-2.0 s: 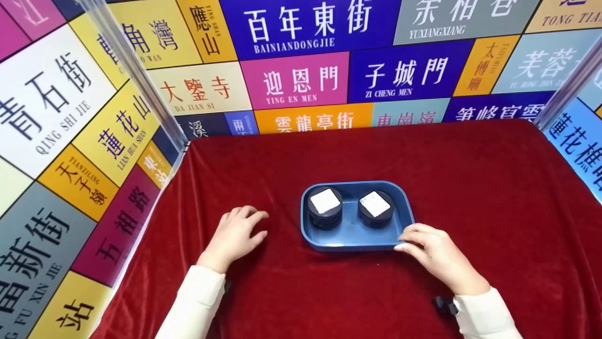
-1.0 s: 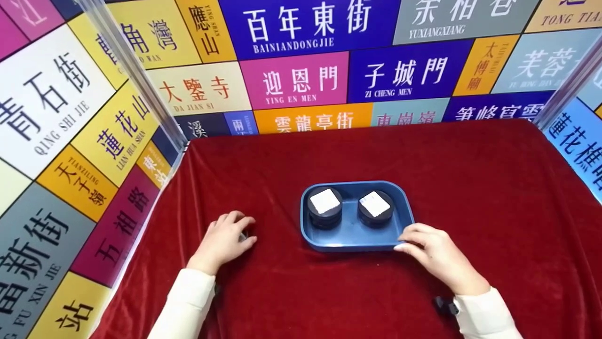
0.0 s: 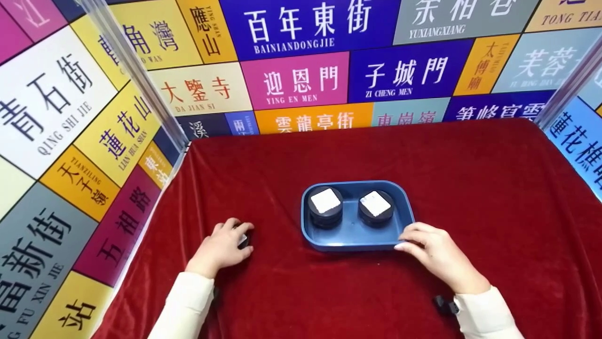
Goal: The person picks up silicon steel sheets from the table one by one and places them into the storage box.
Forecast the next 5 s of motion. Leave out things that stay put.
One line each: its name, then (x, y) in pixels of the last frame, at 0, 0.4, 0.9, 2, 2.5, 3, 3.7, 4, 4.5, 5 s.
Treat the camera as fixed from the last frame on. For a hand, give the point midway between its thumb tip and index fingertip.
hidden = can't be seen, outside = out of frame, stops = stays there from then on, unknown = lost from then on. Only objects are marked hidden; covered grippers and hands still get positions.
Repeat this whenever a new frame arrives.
black round silicon steel sheet with white label: (240, 241) (240, 240) (245, 236) (266, 225) (272, 221) (276, 217) (287, 214) (294, 212) (303, 209) (315, 206)
left hand: (259, 233) (258, 233) (264, 229) (285, 219) (289, 217) (295, 214) (305, 208) (311, 206) (319, 202) (332, 199)

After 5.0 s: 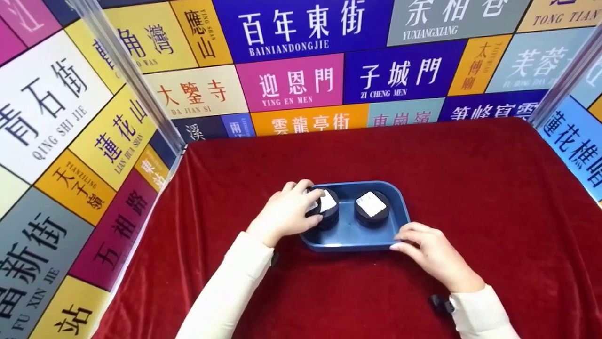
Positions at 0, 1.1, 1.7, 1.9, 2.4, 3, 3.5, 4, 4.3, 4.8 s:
black round silicon steel sheet with white label: (311, 207) (329, 205) (343, 202) (348, 202) (357, 199) (370, 199) (375, 202) (377, 203) stops
left hand: (328, 200) (347, 200) (360, 198) (364, 198) (374, 197) (386, 197) (389, 203) (391, 205) (394, 206) (397, 206)

